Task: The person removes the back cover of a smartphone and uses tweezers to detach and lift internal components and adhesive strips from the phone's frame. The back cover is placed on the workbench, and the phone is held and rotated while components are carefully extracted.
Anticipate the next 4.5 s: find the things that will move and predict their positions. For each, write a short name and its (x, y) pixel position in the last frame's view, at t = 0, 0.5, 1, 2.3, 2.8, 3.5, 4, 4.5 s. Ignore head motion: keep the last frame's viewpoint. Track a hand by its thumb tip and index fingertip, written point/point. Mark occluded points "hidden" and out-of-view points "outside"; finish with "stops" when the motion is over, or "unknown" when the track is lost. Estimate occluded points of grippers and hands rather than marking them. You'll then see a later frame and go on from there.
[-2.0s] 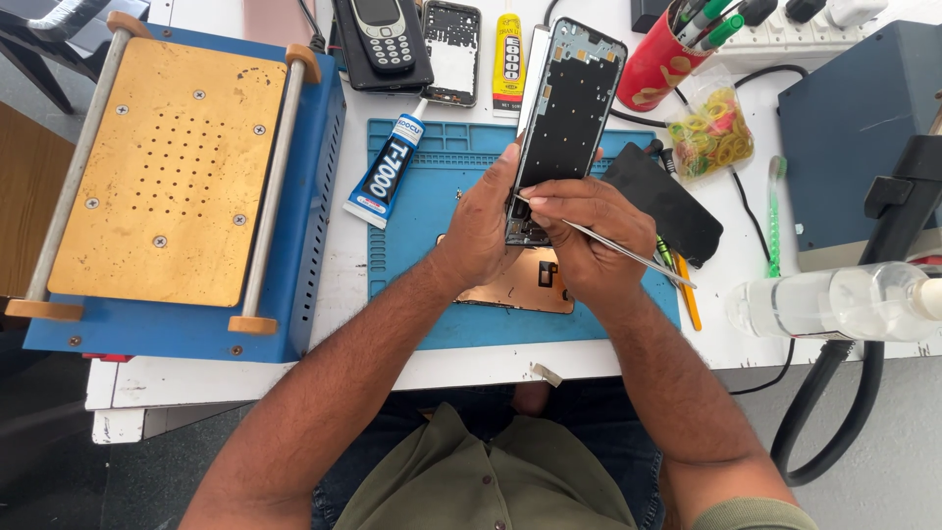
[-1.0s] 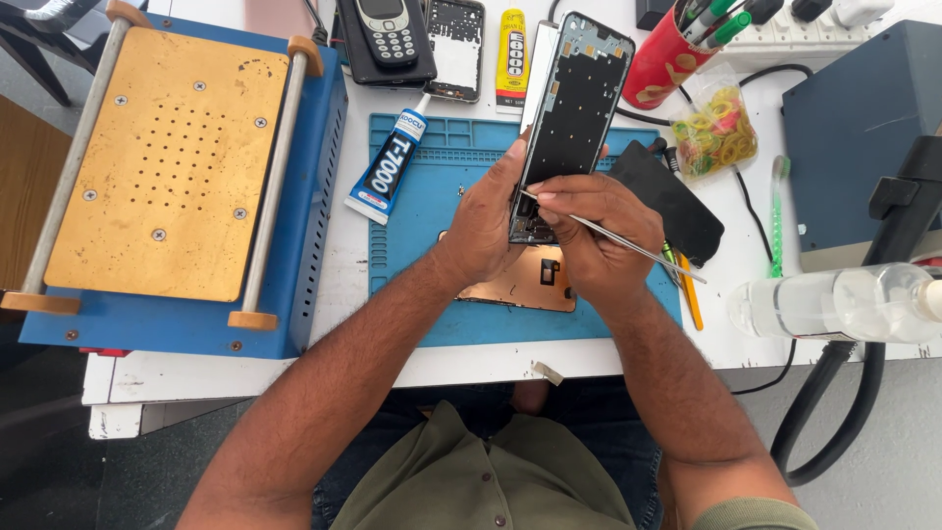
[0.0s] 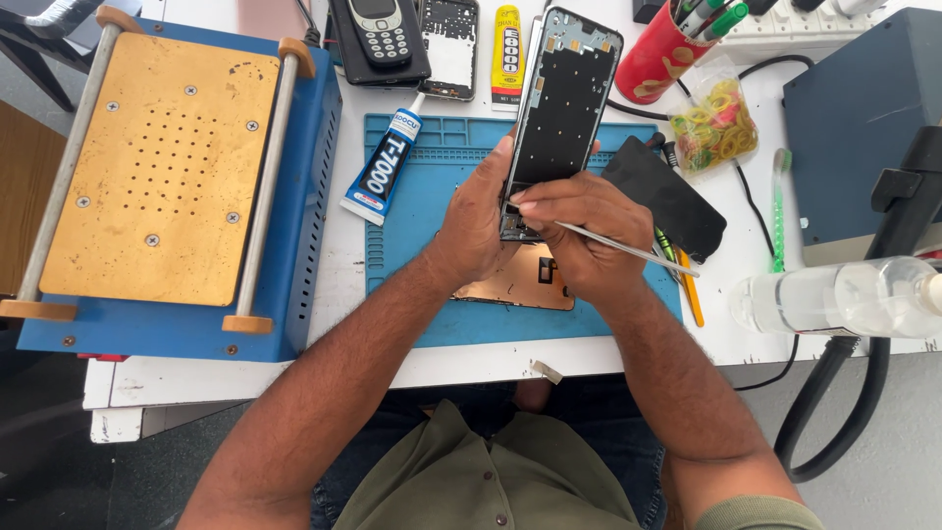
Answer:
smartphone frame with exposed black interior: (561, 122) (551, 113) (516, 92) (524, 103) (502, 115) (561, 231) (561, 220) (560, 228)
long metal tweezers: (606, 241) (625, 227) (604, 195) (639, 153) (632, 144) (654, 159) (670, 160) (660, 153)
left hand: (496, 144)/(565, 146) (494, 134)/(546, 104) (520, 135)/(494, 55) (467, 106)/(543, 89) (583, 198)/(506, 70) (509, 124)/(595, 145) (520, 137)/(602, 174) (546, 162)/(588, 143)
right hand: (527, 215)/(530, 207) (592, 203)/(568, 218) (539, 180)/(538, 170) (598, 132)/(596, 111) (583, 144)/(570, 109) (600, 144)/(595, 114) (622, 137)/(593, 137) (615, 157)/(611, 156)

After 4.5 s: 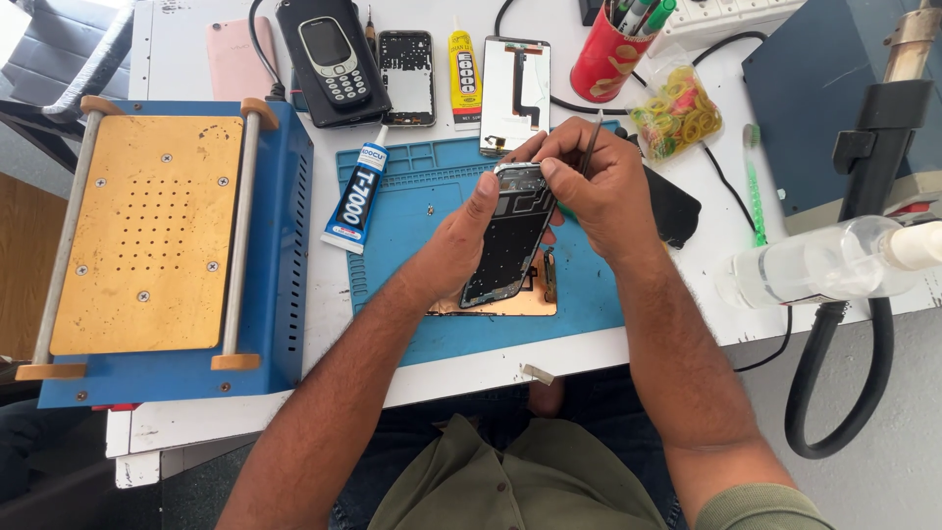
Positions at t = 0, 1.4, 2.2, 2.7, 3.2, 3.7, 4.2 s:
smartphone frame with exposed black interior: (509, 236) (502, 225) (494, 220) (497, 223) (502, 228) stops
long metal tweezers: (587, 153) (666, 140) (625, 141) (648, 133) (630, 157) (606, 172) (600, 178)
left hand: (479, 177)/(530, 152) (435, 145)/(527, 139) (421, 152)/(527, 161) (430, 154)/(528, 154) (435, 153)/(535, 166) (439, 154)/(536, 167) (438, 154)/(537, 185)
right hand: (546, 163)/(544, 162) (651, 115)/(601, 108) (579, 135)/(590, 121) (589, 145)/(603, 133) (579, 143)/(585, 109) (552, 156)/(552, 143) (541, 164)/(541, 150)

